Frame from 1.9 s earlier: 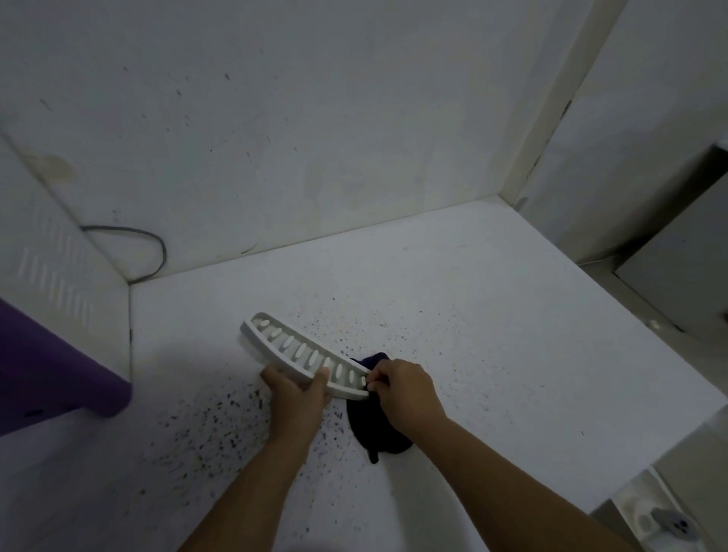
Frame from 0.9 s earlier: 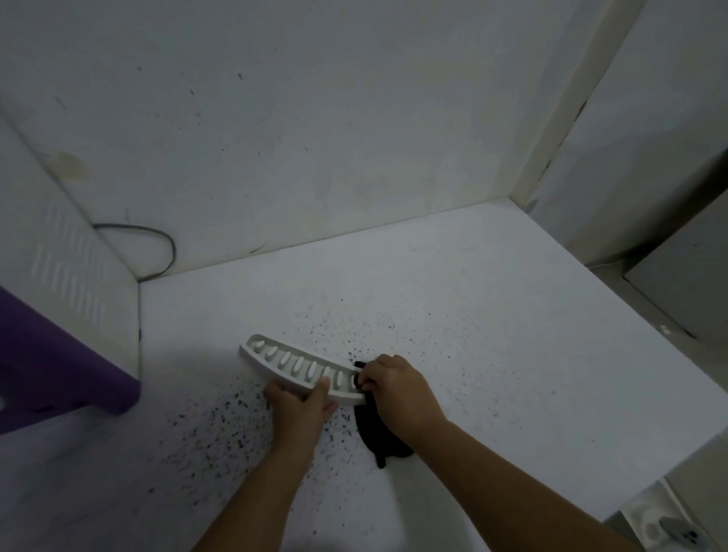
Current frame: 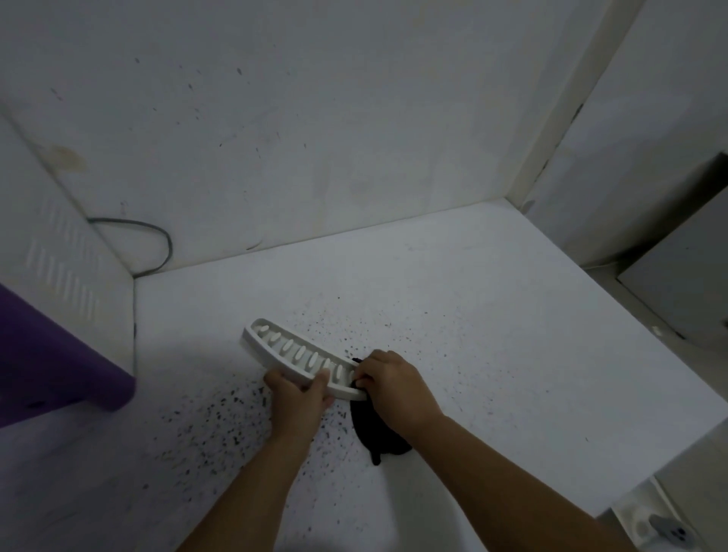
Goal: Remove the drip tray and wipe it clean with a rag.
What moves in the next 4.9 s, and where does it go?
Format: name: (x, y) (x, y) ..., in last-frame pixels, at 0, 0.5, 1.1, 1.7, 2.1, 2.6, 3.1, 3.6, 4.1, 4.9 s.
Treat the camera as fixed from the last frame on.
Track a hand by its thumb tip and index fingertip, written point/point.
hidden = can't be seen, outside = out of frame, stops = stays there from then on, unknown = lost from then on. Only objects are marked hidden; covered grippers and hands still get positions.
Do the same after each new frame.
white slotted drip tray: (305, 360) (302, 358) (311, 354) (308, 359) (356, 344) (392, 350) (386, 364) (371, 385) (356, 387) (351, 378)
dark purple rag: (372, 423) (377, 420) (373, 420) (379, 414) (390, 422) (394, 415) (354, 400) (334, 417) (324, 419) (324, 417)
left hand: (325, 367)/(294, 359) (326, 368)/(295, 357) (329, 367)/(299, 355) (320, 367)/(294, 355) (358, 345)/(346, 332) (370, 403)/(355, 399) (279, 353)/(292, 357) (313, 375)/(322, 362) (295, 380)/(305, 380) (299, 386)/(308, 373)
right hand: (363, 374)/(355, 377) (364, 360)/(355, 358) (376, 378)/(367, 374) (393, 372)/(387, 373) (376, 333)/(372, 342) (412, 337)/(407, 351) (405, 350)/(401, 360) (387, 365)/(394, 376) (368, 366)/(377, 372) (359, 355)/(375, 355)

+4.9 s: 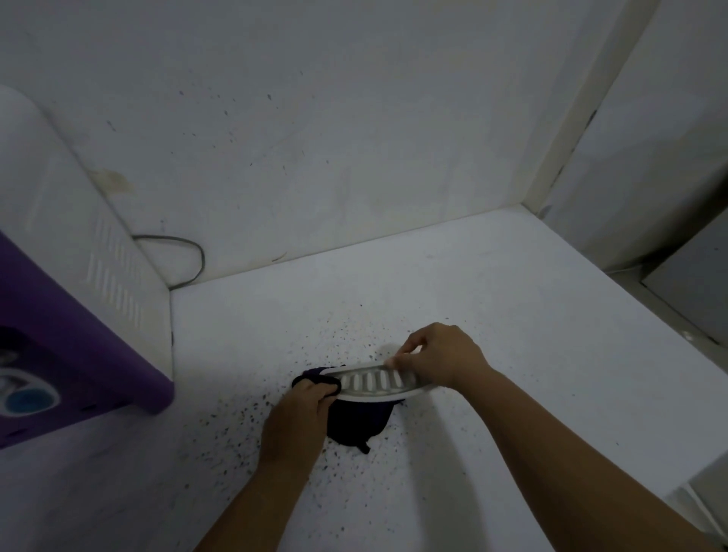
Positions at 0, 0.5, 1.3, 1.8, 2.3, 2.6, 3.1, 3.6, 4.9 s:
white slotted drip tray: (378, 381) (378, 362) (369, 350) (370, 348) (372, 347) (378, 351) (374, 349) (374, 350) (362, 349)
dark purple rag: (354, 418) (358, 411) (351, 409) (355, 409) (360, 405) (362, 406) (360, 410) stops
left hand: (327, 389)/(335, 377) (324, 385)/(331, 371) (315, 398)/(319, 385) (327, 392)/(331, 377) (338, 374)/(345, 356) (338, 375)/(344, 357) (333, 423)/(343, 393) (334, 389)/(343, 376) (322, 412)/(319, 419)
right hand: (385, 359)/(400, 359) (414, 316)/(416, 306) (399, 295)/(397, 300) (395, 295)/(394, 299) (396, 298)/(397, 303) (403, 301)/(404, 308) (397, 300)/(398, 305) (392, 296)/(396, 301) (369, 302)/(371, 302)

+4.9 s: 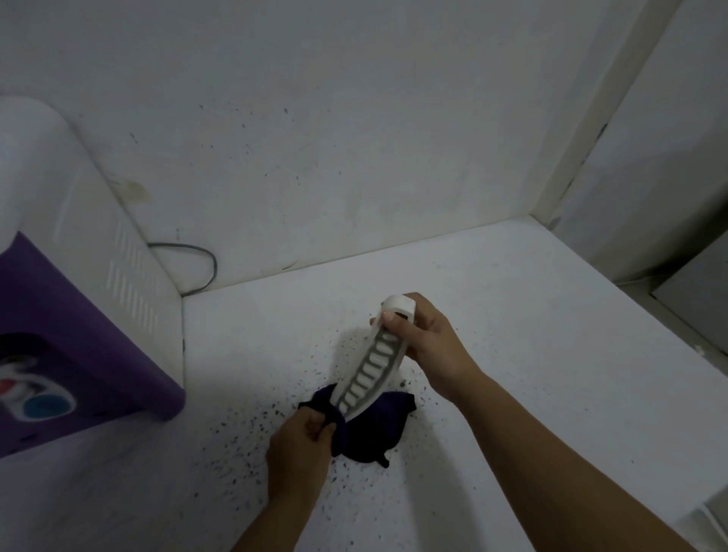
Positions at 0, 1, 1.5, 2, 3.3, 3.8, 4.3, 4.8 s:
white slotted drip tray: (374, 361) (319, 351) (320, 360) (329, 359) (339, 365) (319, 356) (304, 339) (326, 356)
dark purple rag: (371, 426) (369, 416) (400, 414) (398, 410) (403, 401) (389, 419) (389, 402) (383, 420)
left hand: (332, 423)/(329, 430) (318, 333)/(310, 327) (316, 342)/(306, 340) (325, 344)/(313, 343) (344, 355)/(325, 339) (324, 348)/(297, 325) (310, 330)/(284, 306) (340, 350)/(306, 326)
right hand: (383, 313)/(384, 313) (388, 377)/(404, 384) (424, 372)/(429, 343) (417, 384)/(424, 373) (419, 402)/(416, 386) (387, 389)/(399, 387) (356, 335)/(373, 347) (380, 332)/(396, 349)

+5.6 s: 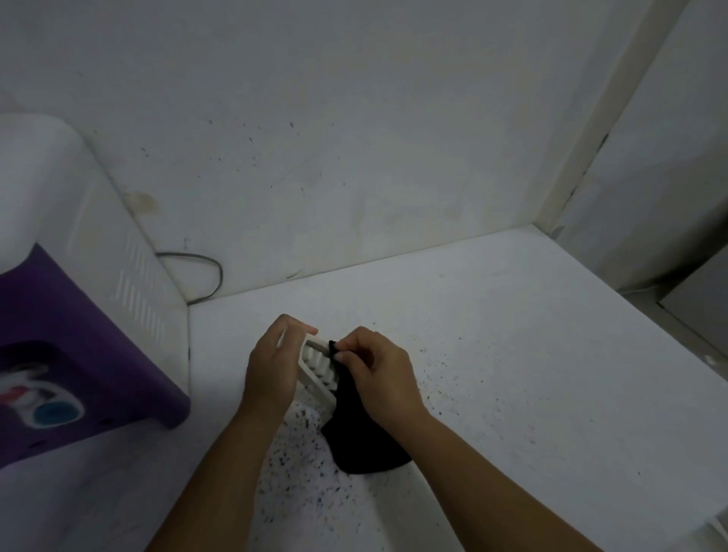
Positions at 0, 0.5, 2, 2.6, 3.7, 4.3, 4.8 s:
white slotted drip tray: (318, 368) (303, 369) (316, 365) (323, 364) (322, 367) (317, 364) (324, 364)
dark purple rag: (359, 428) (347, 426) (350, 427) (351, 428) (365, 421) (348, 429) (345, 431)
left hand: (300, 329)/(316, 339) (287, 332)/(299, 350) (300, 325)/(308, 340) (312, 321)/(317, 342) (301, 319)/(308, 342) (296, 319)/(303, 341) (305, 321)/(311, 337)
right hand: (343, 350)/(337, 353) (316, 346)/(316, 345) (335, 365)/(344, 357) (338, 348)/(342, 331) (356, 355)/(361, 349) (347, 367)/(349, 351) (337, 377)/(331, 358)

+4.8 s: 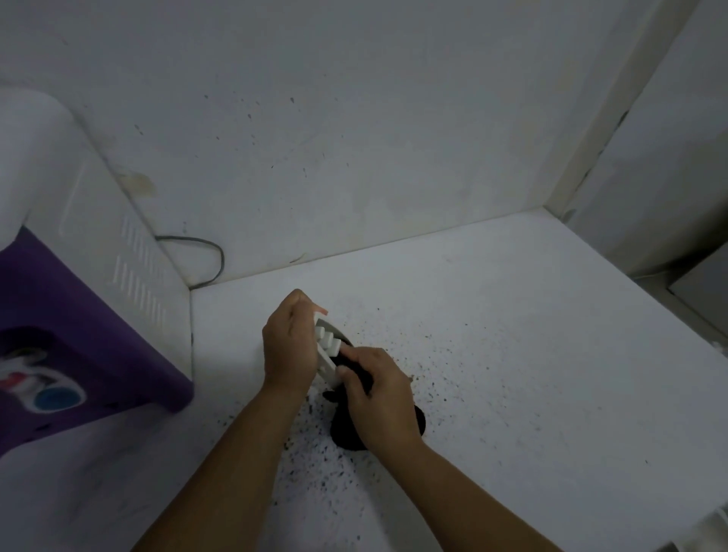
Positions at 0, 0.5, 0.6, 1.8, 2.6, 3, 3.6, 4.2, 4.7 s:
white slotted drip tray: (328, 351) (328, 354) (328, 353) (317, 351) (336, 381) (340, 381) (327, 380) (334, 379) (317, 380)
dark purple rag: (349, 419) (358, 414) (356, 418) (368, 420) (368, 409) (359, 419) (366, 418) (380, 405) (373, 400)
left hand: (308, 307)/(315, 324) (303, 296)/(328, 319) (309, 300)/(331, 319) (250, 277)/(307, 307) (294, 306)/(331, 332) (303, 308)/(340, 332) (277, 315)/(317, 329) (276, 313)/(314, 326) (258, 324)/(295, 334)
right hand: (342, 364)/(335, 345) (370, 365)/(363, 359) (360, 357)/(352, 360) (383, 387)/(390, 384) (367, 390)/(379, 387) (360, 401)/(373, 397) (361, 405)/(359, 405) (395, 397)/(385, 382) (374, 421)/(362, 422)

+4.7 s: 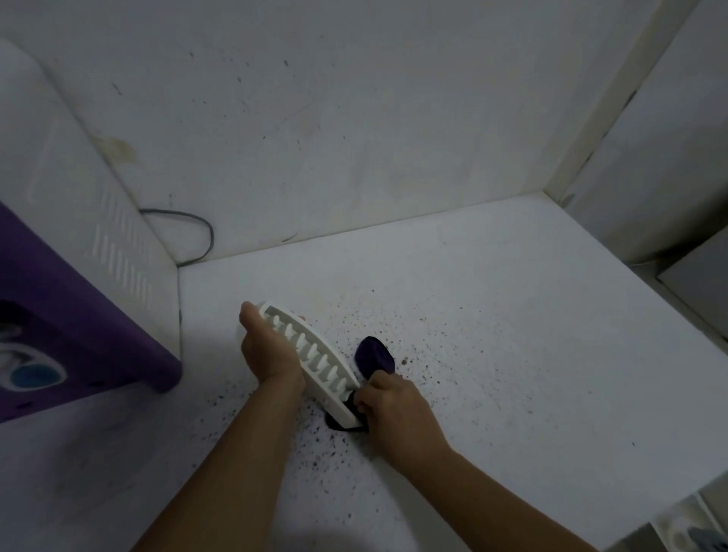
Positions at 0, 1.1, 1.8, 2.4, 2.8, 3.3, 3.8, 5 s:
white slotted drip tray: (309, 361) (334, 354) (389, 329) (394, 359) (395, 379) (400, 386) (391, 340) (393, 352)
dark purple rag: (366, 381) (382, 389) (360, 402) (344, 375) (363, 393) (361, 397) (361, 389) (368, 396)
left hand: (249, 302)/(287, 314) (292, 276)/(333, 301) (365, 375)/(375, 343) (319, 293)/(320, 294) (339, 361)/(343, 339) (341, 374)/(344, 361) (339, 354)/(339, 350) (360, 367)/(369, 356)
right hand: (366, 402)/(354, 402) (386, 336)/(382, 340) (403, 309)/(393, 323) (398, 317)/(396, 350) (386, 341)/(390, 358) (390, 344)/(414, 371) (424, 305)/(428, 311) (437, 296)/(421, 326)

